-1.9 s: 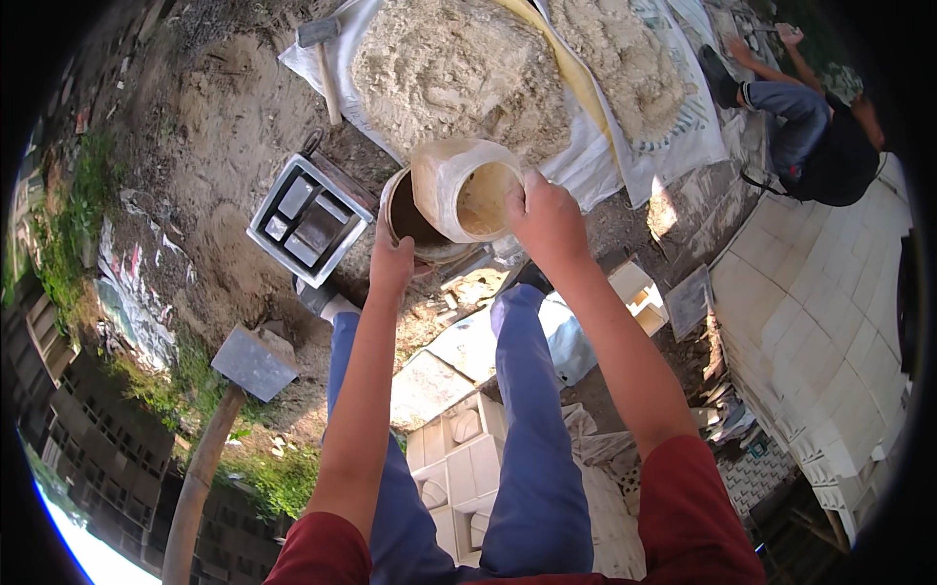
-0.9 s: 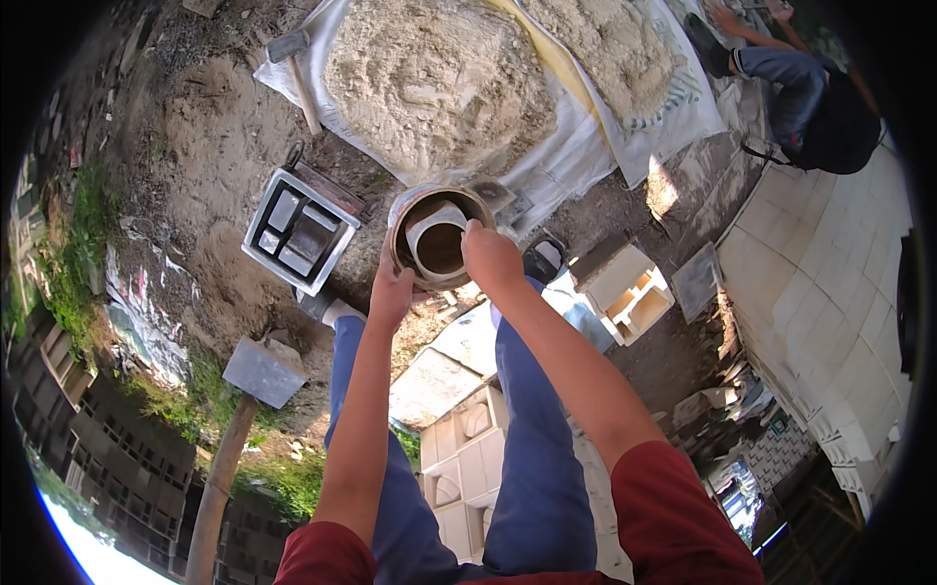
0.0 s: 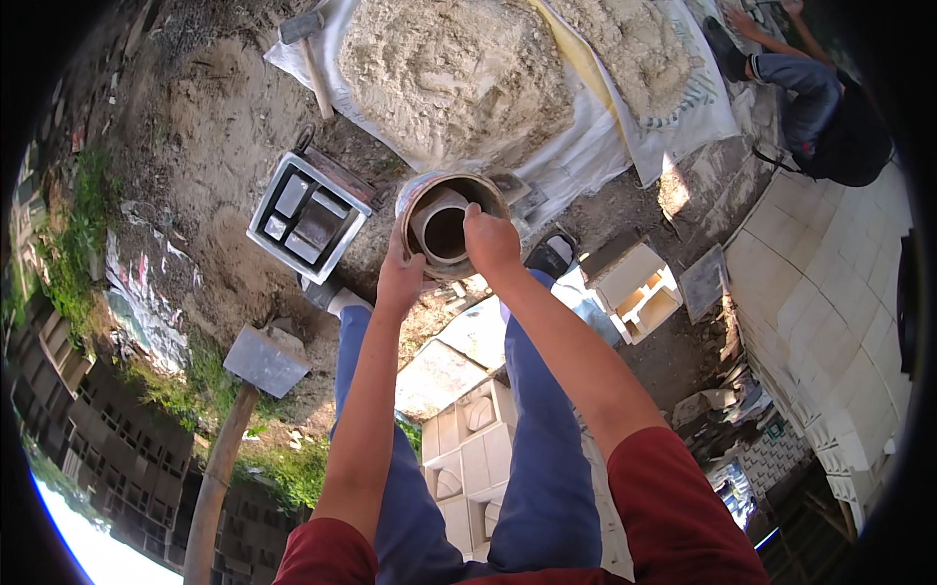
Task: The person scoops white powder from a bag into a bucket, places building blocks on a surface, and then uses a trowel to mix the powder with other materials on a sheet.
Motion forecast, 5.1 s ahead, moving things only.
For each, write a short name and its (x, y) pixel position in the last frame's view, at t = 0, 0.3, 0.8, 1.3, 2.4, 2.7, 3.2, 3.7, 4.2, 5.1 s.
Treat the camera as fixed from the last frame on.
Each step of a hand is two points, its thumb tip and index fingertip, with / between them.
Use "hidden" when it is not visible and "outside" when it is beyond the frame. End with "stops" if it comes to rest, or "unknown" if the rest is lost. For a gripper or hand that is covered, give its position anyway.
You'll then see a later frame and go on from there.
plastic paint bucket with blue and red label: (449, 219) (448, 221) (450, 220) (450, 211) (429, 188) (423, 173) (403, 137) (410, 179) (469, 245) (437, 232)
translucent plastic jar: (442, 228) (441, 230) (443, 229) (450, 224) (441, 197) (433, 178) (398, 100) (410, 40) (463, 92) (435, 79)
left hand: (419, 258)/(404, 216) (420, 259)/(403, 215) (424, 257)/(405, 215) (423, 250)/(403, 209) (405, 226)/(385, 186) (401, 209)/(378, 172) (380, 158)/(361, 127) (391, 218)/(363, 184) (449, 273)/(419, 230) (419, 267)/(388, 227)
right hand: (475, 225)/(477, 221) (472, 225)/(474, 220) (476, 224)/(478, 219) (480, 219)/(491, 223) (472, 193)/(483, 194) (464, 171)/(477, 173) (430, 68)/(446, 66) (440, 19)/(461, 21) (496, 85)/(512, 85) (472, 74)/(488, 76)

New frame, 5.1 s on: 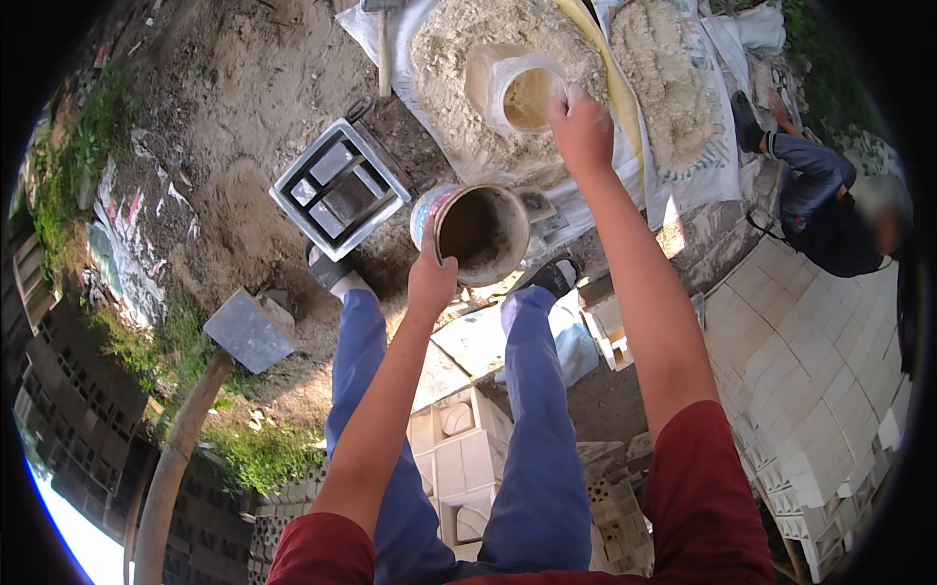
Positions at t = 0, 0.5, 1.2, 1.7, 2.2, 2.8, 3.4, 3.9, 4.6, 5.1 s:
plastic paint bucket with blue and red label: (473, 233) (475, 243) (475, 240) (480, 234) (503, 222) (628, 260) (696, 275) (689, 269) stops
translucent plastic jar: (517, 91) (527, 118) (545, 136) (555, 145) (573, 240) (646, 274) (698, 279) (687, 270) (703, 276) (703, 276)
left hand: (449, 262)/(424, 217) (451, 272)/(427, 226) (449, 266)/(427, 222) (455, 263)/(436, 220) (485, 248)/(474, 203) (599, 251)/(604, 213) (699, 263)/(702, 246) (693, 262)/(695, 251) (588, 206)/(586, 196) (589, 224)/(589, 213)
right hand: (553, 98)/(563, 103) (558, 124)/(569, 127) (567, 142)/(578, 147) (584, 154)/(591, 161) (602, 254)/(606, 256) (652, 287)/(654, 279) (696, 297)/(700, 300) (687, 286)/(698, 291) (632, 252)/(634, 249) (583, 233)/(579, 240)

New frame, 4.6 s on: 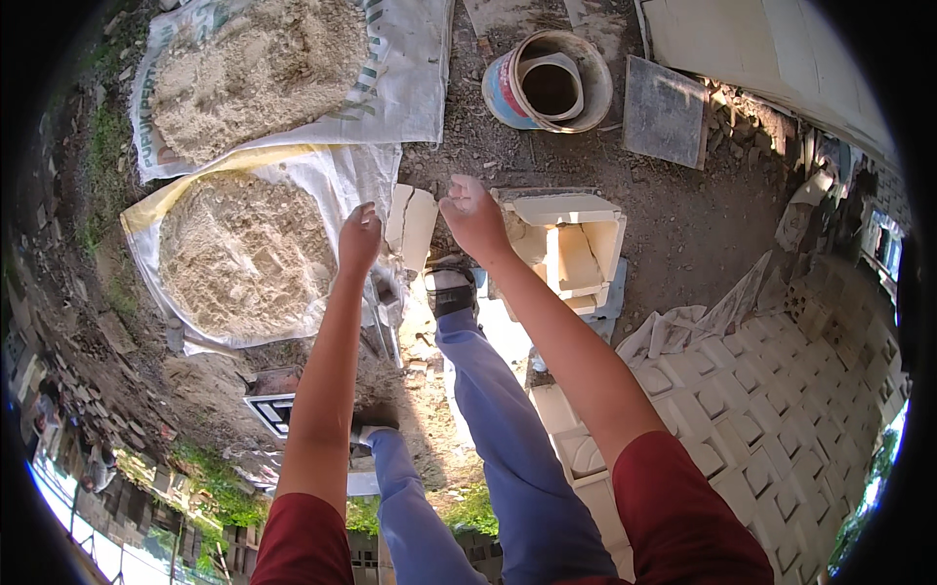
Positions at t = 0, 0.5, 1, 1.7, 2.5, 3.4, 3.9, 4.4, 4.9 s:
broken beige block piece: (411, 228) (427, 213) (413, 223) (235, 252) (190, 282) stops
left hand: (375, 216)/(372, 203) (410, 210)/(399, 200) (394, 210)/(387, 207) (220, 258)/(221, 252) (266, 391)/(265, 377) (288, 460)/(289, 448) (299, 434)/(303, 421) (246, 422)/(251, 413) (223, 390)/(225, 380)
right hand: (442, 202)/(456, 178) (430, 208)/(444, 208) (415, 212)/(423, 207) (225, 242)/(228, 221) (304, 277)/(308, 262) (368, 412)/(368, 404) (392, 398)/(396, 388) (325, 403)/(328, 392) (281, 386)/(283, 376)

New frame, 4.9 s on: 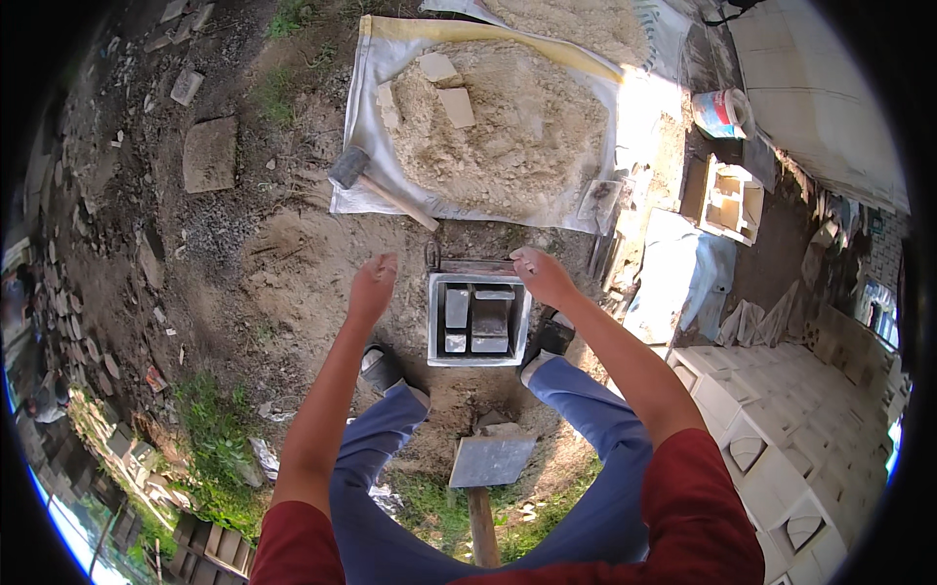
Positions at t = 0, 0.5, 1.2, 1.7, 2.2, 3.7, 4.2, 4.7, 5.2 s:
broken beige block piece: (455, 107) (455, 107) (455, 107) (455, 107) (455, 107) (452, 122) (418, 82) (435, 91) (436, 95)
square-bladed metal trowel: (599, 206) (599, 206) (593, 201) (598, 182) (583, 170) (581, 122) (535, 136) (498, 109) (568, 130)
left hand: (392, 262)/(392, 256) (499, 240)/(502, 231) (537, 235)/(536, 227) (482, 185)/(477, 170) (457, 169)/(441, 143) (440, 126)/(437, 111) (415, 90)/(401, 83) (424, 103)/(415, 94) (420, 105)/(414, 92)
right hand: (517, 261)/(514, 254) (593, 251)/(600, 241) (588, 237)/(595, 235) (596, 210)/(600, 214) (591, 201)/(593, 187) (587, 159)/(588, 138) (536, 171)/(537, 153) (521, 155)/(516, 130) (586, 158)/(586, 142)

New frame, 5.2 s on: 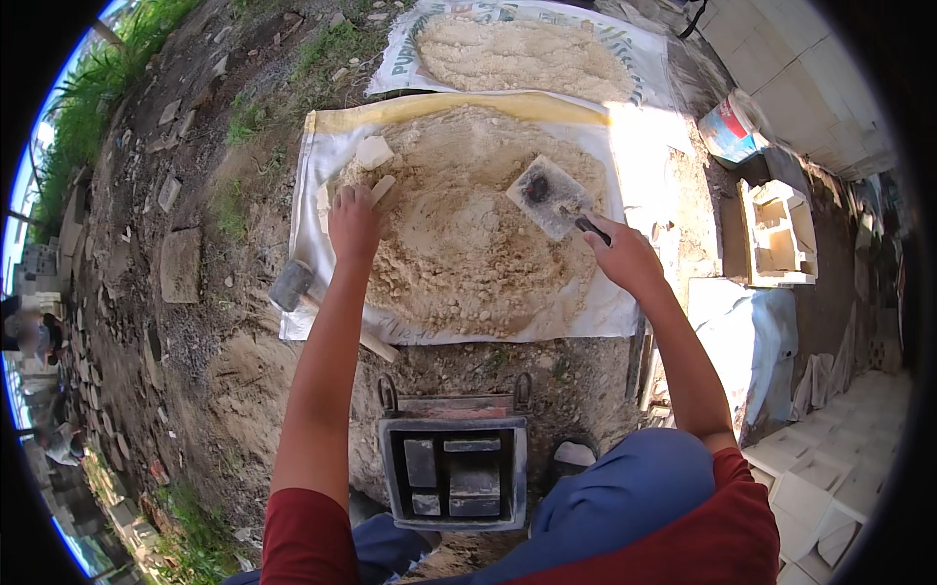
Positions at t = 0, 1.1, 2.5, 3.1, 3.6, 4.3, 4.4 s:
square-bladed metal trowel: (553, 202) (484, 186) (489, 249) (492, 160) (489, 231) stops
left hand: (375, 208)/(365, 193) (404, 250)/(378, 245) (435, 210)/(426, 184) (399, 203)/(394, 176) (431, 245)/(412, 211) (447, 227)/(433, 192) (446, 227)/(433, 192)
right hand: (586, 235)/(584, 215) (510, 237)/(505, 211) (492, 265)/(495, 246) (520, 241)/(516, 205) (529, 251)/(524, 237) (527, 265)/(523, 248) (521, 262)/(518, 246)

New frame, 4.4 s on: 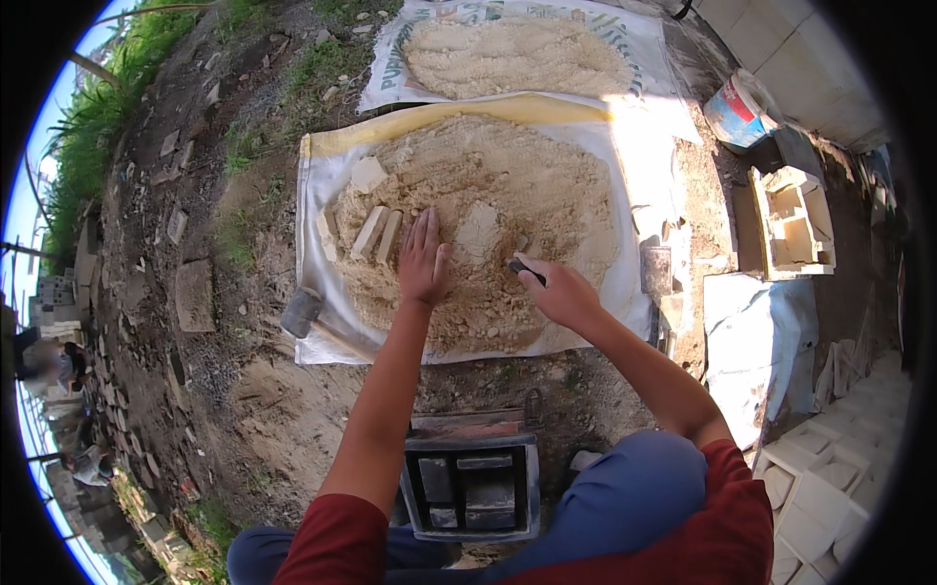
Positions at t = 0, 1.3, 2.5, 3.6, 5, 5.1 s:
square-bladed metal trowel: (490, 243) (569, 255) (441, 196) (493, 231) (548, 196) (598, 181)
left hand: (445, 243)/(429, 208) (436, 231)/(417, 196) (406, 256)/(392, 222) (438, 234)/(427, 204) (433, 263)/(405, 244) (442, 257)/(412, 237)
right hand: (523, 275)/(520, 256) (613, 281)/(611, 267) (492, 219)/(488, 203) (521, 272)/(519, 254) (575, 256)/(571, 223) (604, 238)/(604, 207)

